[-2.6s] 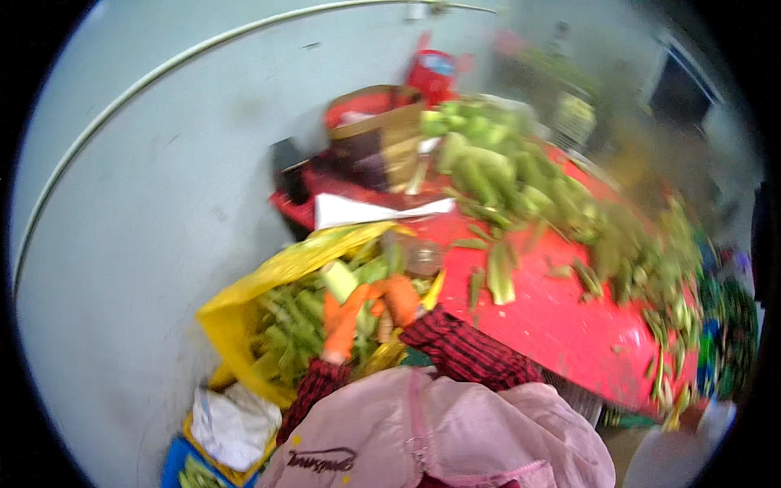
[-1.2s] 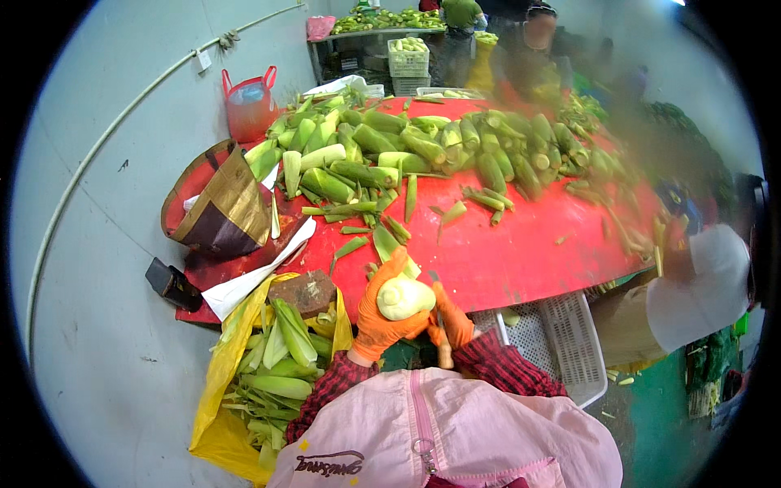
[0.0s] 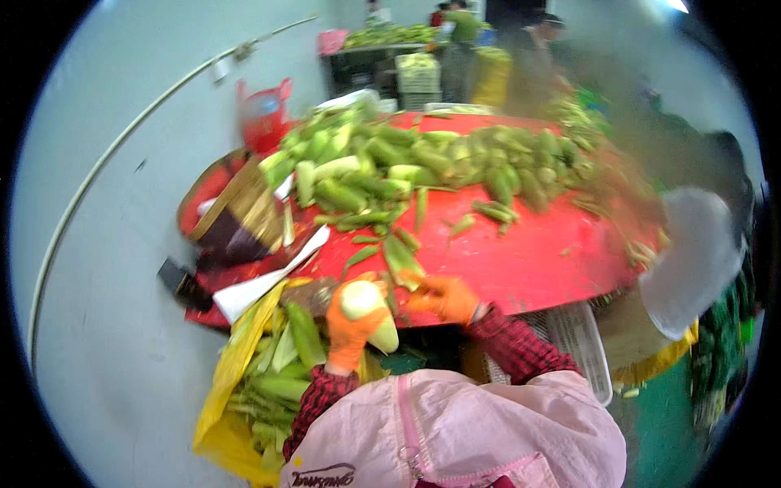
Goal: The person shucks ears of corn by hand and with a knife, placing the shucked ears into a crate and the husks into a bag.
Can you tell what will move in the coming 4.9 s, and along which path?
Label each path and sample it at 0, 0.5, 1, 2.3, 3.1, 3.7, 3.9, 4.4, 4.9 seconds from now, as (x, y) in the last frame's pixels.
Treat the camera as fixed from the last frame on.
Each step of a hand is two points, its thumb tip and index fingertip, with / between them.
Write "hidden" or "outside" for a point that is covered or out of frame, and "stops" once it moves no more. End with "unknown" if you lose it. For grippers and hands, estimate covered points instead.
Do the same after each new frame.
pale ear of corn: (369, 311) (533, 326) (543, 355) hidden hidden hidden hidden hidden hidden
large ear of corn: (430, 159) (430, 159) (430, 159) (424, 190) (303, 355) (303, 367) (304, 371) (308, 380) (290, 389)
small knife: (423, 283) (512, 367) hidden hidden hidden (326, 351) (318, 361) (299, 387) (278, 380)
left hand: (385, 308)/(369, 277) (409, 287)/(420, 283) (381, 285)/(388, 285) (339, 272)/(348, 265) (271, 364)/(294, 335) (271, 368)/(288, 348) (271, 371)/(289, 352) (275, 377)/(295, 355) (256, 379)/(269, 367)
right hand: (413, 306)/(407, 272) (535, 339)/(511, 338) (557, 282)/(550, 287) (456, 164)/(447, 166) (348, 344)/(328, 329) (324, 364)/(300, 345) (313, 363)/(287, 336) (301, 388)/(288, 380) (276, 393)/(289, 394)

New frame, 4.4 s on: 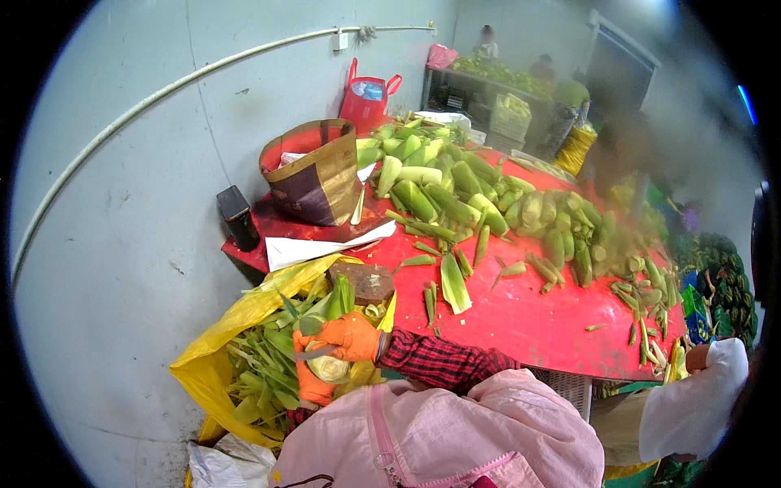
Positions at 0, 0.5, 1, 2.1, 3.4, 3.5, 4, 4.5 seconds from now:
large ear of corn: (326, 351) (305, 352) (290, 347) (298, 339) (291, 351) (295, 352) (281, 338) (293, 333)
small knife: (320, 353) (307, 336) (362, 254) (334, 302) (293, 298) (300, 289) (328, 347) (337, 336)
left hand: (295, 335)/(325, 323) (277, 329)/(297, 323) (257, 346)/(288, 318) (300, 333)/(296, 323) (296, 352)/(283, 330) (280, 352)/(287, 334) (245, 345)/(278, 313) (287, 345)/(295, 330)
right hand: (321, 355)/(311, 342) (300, 348)/(310, 355) (346, 251)/(336, 270) (319, 321)/(325, 331) (296, 326)/(300, 324) (299, 319)/(301, 320) (309, 347)/(322, 362) (333, 362)/(315, 311)

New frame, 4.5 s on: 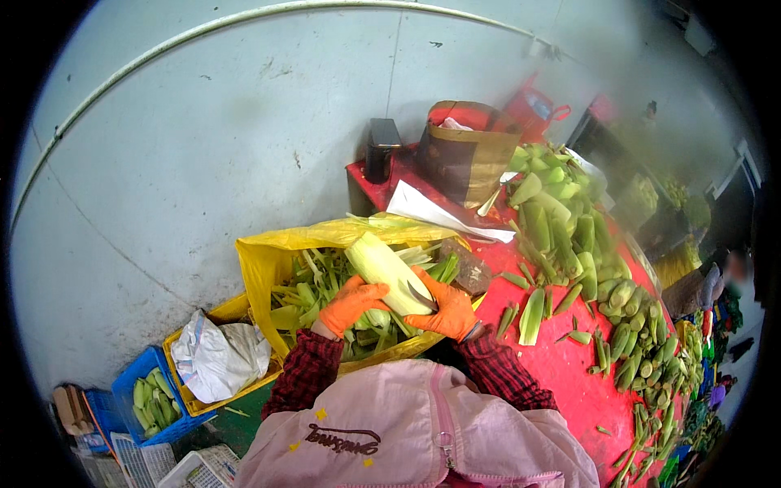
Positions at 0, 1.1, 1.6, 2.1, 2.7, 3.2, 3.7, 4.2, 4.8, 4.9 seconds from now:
large ear of corn: (390, 276) (419, 289) (422, 295) (457, 288) (413, 282) (412, 276) (402, 270) (345, 278) (319, 284) (324, 281)
small knife: (426, 301) hidden hidden hidden (448, 268) (453, 258) (451, 248) (400, 249) (418, 244) (420, 243)
left hand: (380, 283)/(391, 274) (405, 294)/(407, 283) (397, 294)/(401, 291) (315, 265)/(323, 259) (418, 294)/(416, 271) (402, 285)/(401, 262) (414, 300)/(383, 246) (354, 314)/(328, 258) (292, 273)/(319, 260) (298, 269)/(320, 255)
right hand: (408, 321)/(420, 268) (416, 308)/(418, 298) (432, 308)/(420, 305) (478, 287)/(451, 270) (418, 282)/(424, 273) (430, 271)/(423, 271) (425, 262)/(417, 258) (379, 259)/(366, 256) (430, 231)/(434, 230) (410, 255)/(421, 237)

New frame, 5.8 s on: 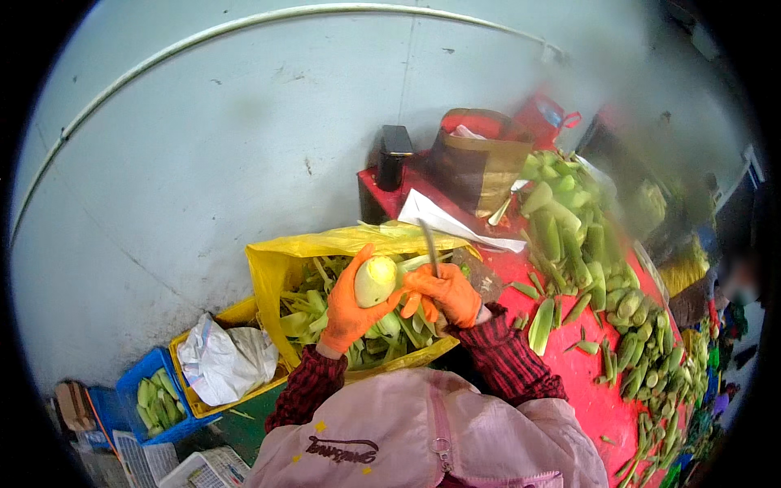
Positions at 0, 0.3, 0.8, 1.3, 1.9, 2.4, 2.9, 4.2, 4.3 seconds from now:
large ear of corn: (376, 281) (387, 290) (392, 307) (405, 322) (359, 288) (346, 280) (111, 352) hidden hidden
small knife: (431, 253) (420, 259) (439, 282) (436, 273) (473, 360) (494, 335) hidden hidden hidden
left hand: (398, 296)/(370, 249) (401, 306)/(379, 255) (404, 311)/(397, 269) (382, 289)/(406, 286) (323, 263)/(362, 253) (311, 259)/(338, 246) (125, 321)/(97, 318) (471, 322)/(465, 309) (470, 325)/(464, 311)
right hand: (406, 275)/(408, 297) (407, 282)/(409, 302) (418, 294)/(410, 305) (408, 302)/(399, 275) (437, 360)/(421, 351) (463, 338)/(452, 323) (437, 309)/(424, 297) (590, 308)/(600, 309) (589, 308)/(600, 307)

